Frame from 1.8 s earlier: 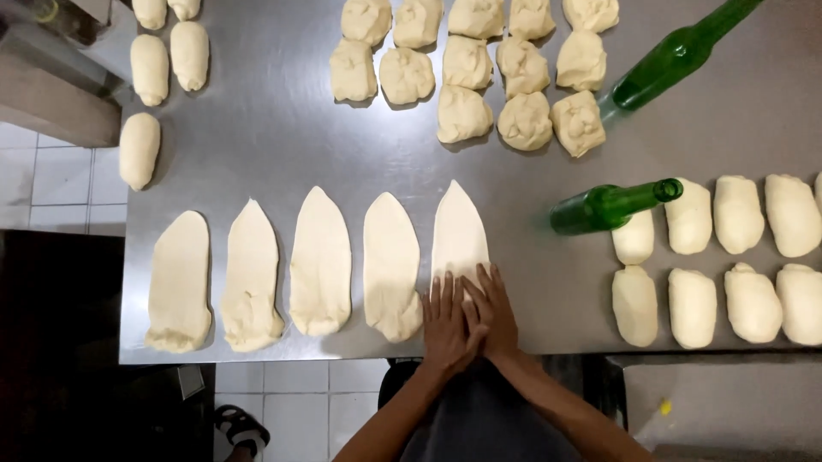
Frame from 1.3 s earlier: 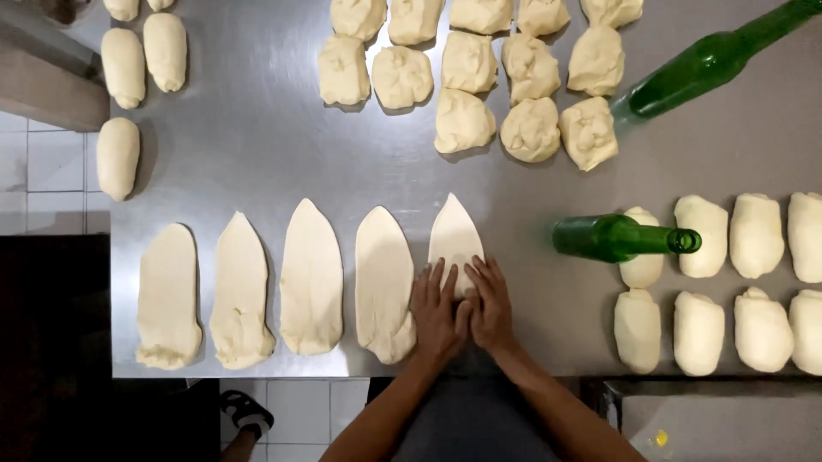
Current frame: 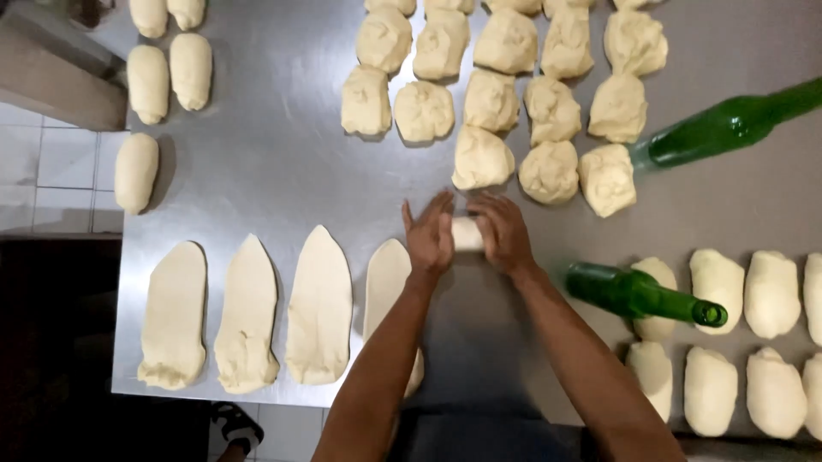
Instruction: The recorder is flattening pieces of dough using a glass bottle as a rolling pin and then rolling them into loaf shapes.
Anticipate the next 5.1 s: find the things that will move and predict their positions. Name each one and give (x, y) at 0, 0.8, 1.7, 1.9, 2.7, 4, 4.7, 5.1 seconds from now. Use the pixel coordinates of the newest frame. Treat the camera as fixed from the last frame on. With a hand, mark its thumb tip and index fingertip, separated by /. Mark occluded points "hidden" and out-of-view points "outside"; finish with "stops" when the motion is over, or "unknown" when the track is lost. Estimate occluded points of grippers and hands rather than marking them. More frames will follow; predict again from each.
flat dough strip, rolled into a loaf: (466, 234) (345, 222) (182, 154) stops
flat dough strip, rolled into a loaf: (385, 289) (385, 289) (385, 289) (396, 313) (399, 300) (402, 259) (375, 238) (367, 222)
left hand: (449, 212)/(451, 194) (195, 269)/(204, 259) (282, 344)/(284, 325) (352, 413)/(361, 375) (404, 364)/(387, 334) (363, 244)/(372, 237) (303, 226)/(321, 217) (213, 277)/(234, 274)
right hand: (481, 216)/(473, 203) (333, 214)/(340, 193) (281, 260)/(290, 231) (371, 387)/(375, 351) (398, 343)/(402, 333) (429, 236)/(421, 226) (372, 267)/(357, 226) (349, 205)/(353, 195)

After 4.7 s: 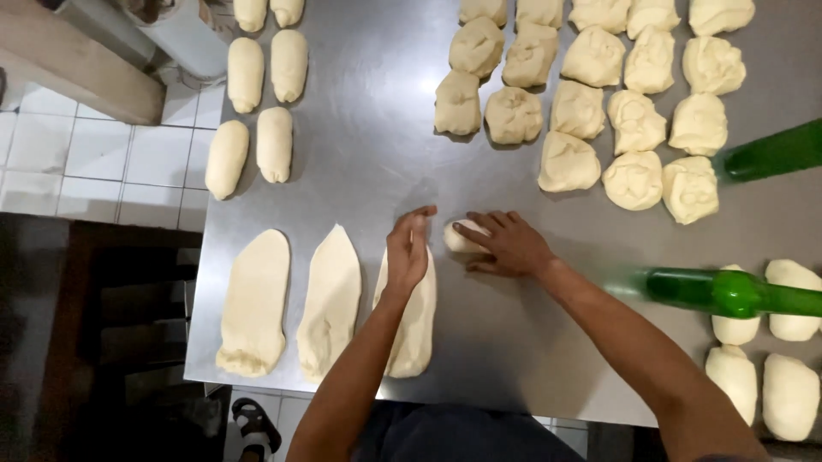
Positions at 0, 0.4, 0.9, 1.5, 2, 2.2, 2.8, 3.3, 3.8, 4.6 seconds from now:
flat dough strip, rolled into a loaf: (467, 236) (448, 219) outside (334, 5) stops
flat dough strip, rolled into a loaf: (411, 321) (411, 321) (411, 321) (411, 321) (411, 283) (407, 288) (405, 266) (403, 246) (398, 219) (333, 41)
left hand: (418, 217)/(430, 211) (314, 265)/(330, 264) (356, 299)/(367, 299) (410, 347)/(416, 339) (393, 355)/(403, 330) (408, 369)/(403, 334) (398, 303)/(396, 278) (389, 248)/(391, 234) (361, 178)/(378, 176) (294, 284)/(305, 286)
right hand: (469, 263)/(459, 222) (447, 202)/(441, 194) outside (386, 236)/(394, 216) (421, 359)/(420, 335) (409, 360)/(409, 332) (422, 296)/(424, 278) (419, 249)/(417, 236) (412, 191)/(409, 170) (303, 44)/(324, 11)

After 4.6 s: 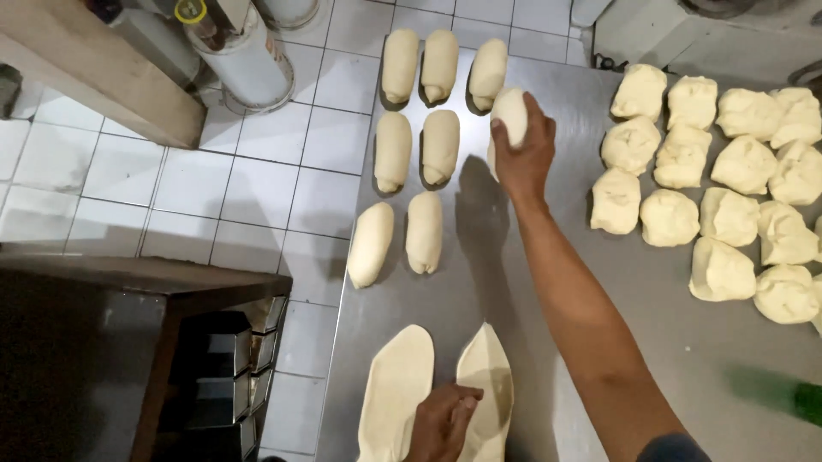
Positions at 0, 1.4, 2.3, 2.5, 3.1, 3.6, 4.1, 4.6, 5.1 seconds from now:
flat dough strip, rolled into a loaf: (509, 126) (486, 149) stops
flat dough strip, rolled into a loaf: (485, 385) (482, 397) (491, 381) (488, 362) (500, 334) (480, 327) (508, 252) (478, 235) (478, 235)
left hand: (467, 395)/(473, 394) outside/(485, 452) (481, 418)/(479, 392) (491, 383)/(486, 361) (488, 309)/(494, 301) (457, 296)/(475, 283) (365, 382)/(380, 373) outside/(378, 456) outside/(384, 451)
right hand: (490, 132)/(520, 101) outside/(493, 460) (530, 422)/(524, 394) (519, 383)/(516, 357) (534, 312)/(514, 305) (480, 352)/(482, 305) (498, 263)/(512, 225) (461, 289)/(501, 257) outside

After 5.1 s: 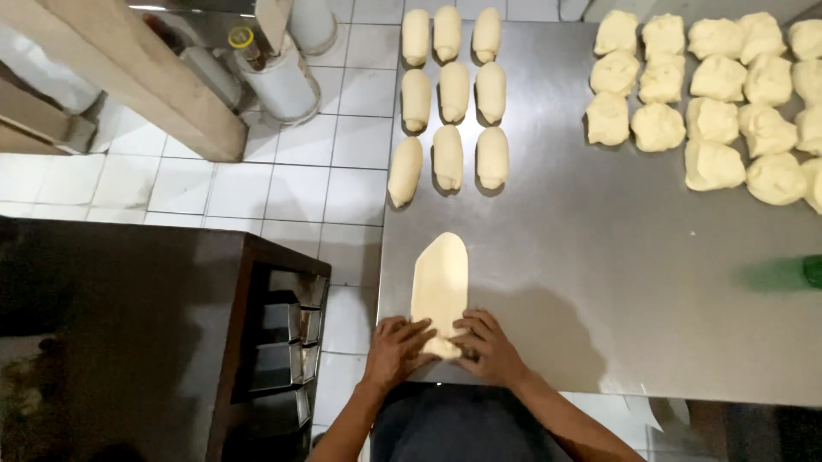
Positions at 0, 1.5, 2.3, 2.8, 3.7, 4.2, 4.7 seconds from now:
flat dough strip, rolled into a loaf: (439, 295) (441, 289) (444, 274) (444, 241) (427, 225) outside (530, 28)
left hand: (434, 358)/(433, 327) (418, 223)/(404, 210) (427, 276)/(428, 259) (416, 214)/(427, 210) (405, 225)/(395, 213) (421, 228)/(405, 212) (428, 223)/(414, 212)
right hand: (454, 360)/(453, 338) (442, 324)/(448, 307) (468, 270)/(468, 257) (476, 216)/(466, 212) (432, 231)/(416, 206) outside (566, 77)/(592, 54)

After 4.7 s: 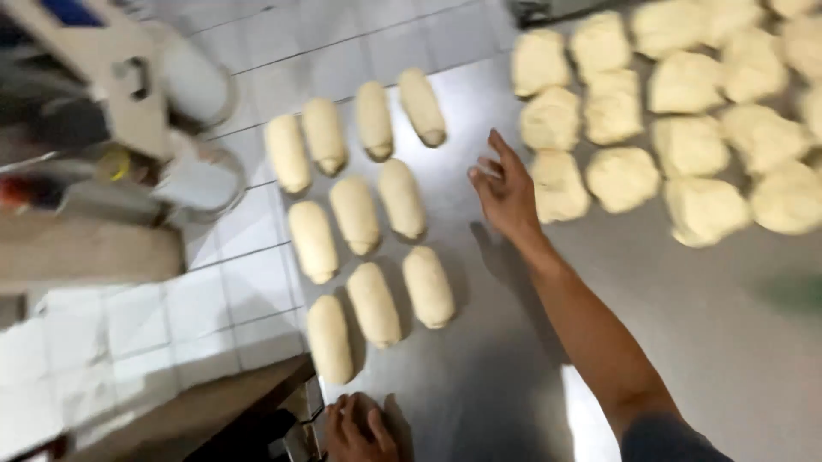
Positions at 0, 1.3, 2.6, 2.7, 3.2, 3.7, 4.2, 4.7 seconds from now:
green glass bottle: hidden outside outside outside outside outside (455, 449) outside
lump of dough: (559, 186) (551, 188) outside outside outside outside outside outside
left hand: (375, 406)/(354, 396) outside outside outside outside outside (414, 434)/(397, 414) outside
right hand: (488, 165)/(511, 128) (550, 213)/(534, 174) outside outside outside outside (439, 428)/(449, 416) outside

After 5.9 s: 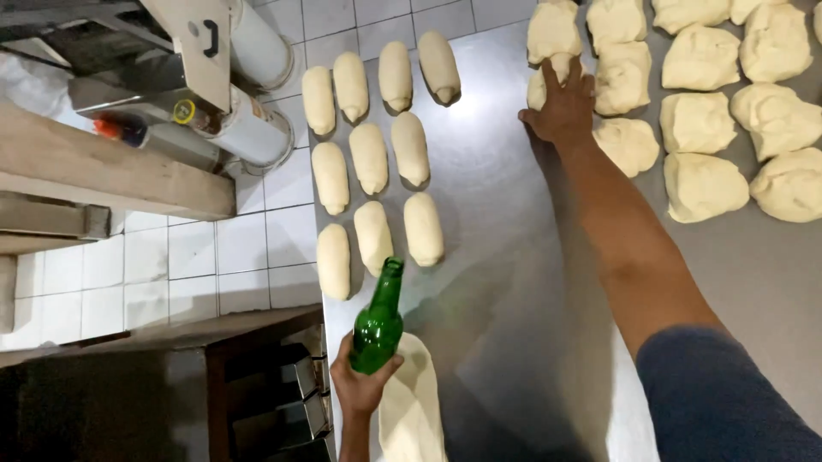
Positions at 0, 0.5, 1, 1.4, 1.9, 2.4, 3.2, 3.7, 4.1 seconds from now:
green glass bottle: (379, 321) (373, 434) outside outside (515, 352) (496, 312) outside (507, 358) (499, 292)
lump of dough: (550, 87) (553, 235) outside outside (489, 412) (485, 396) (481, 416) (488, 426) (486, 394)
left hand: (404, 356)/(370, 326) outside/(375, 436) outside outside/(473, 452) (481, 328)/(471, 325) (481, 310)/(465, 293) outside (479, 359)/(467, 335) (460, 277)/(452, 280)
right hand: (525, 115)/(549, 62) (596, 224)/(546, 209) outside outside (495, 319)/(503, 323) (490, 306)/(485, 291) outside (502, 367)/(499, 342) (482, 280)/(487, 273)

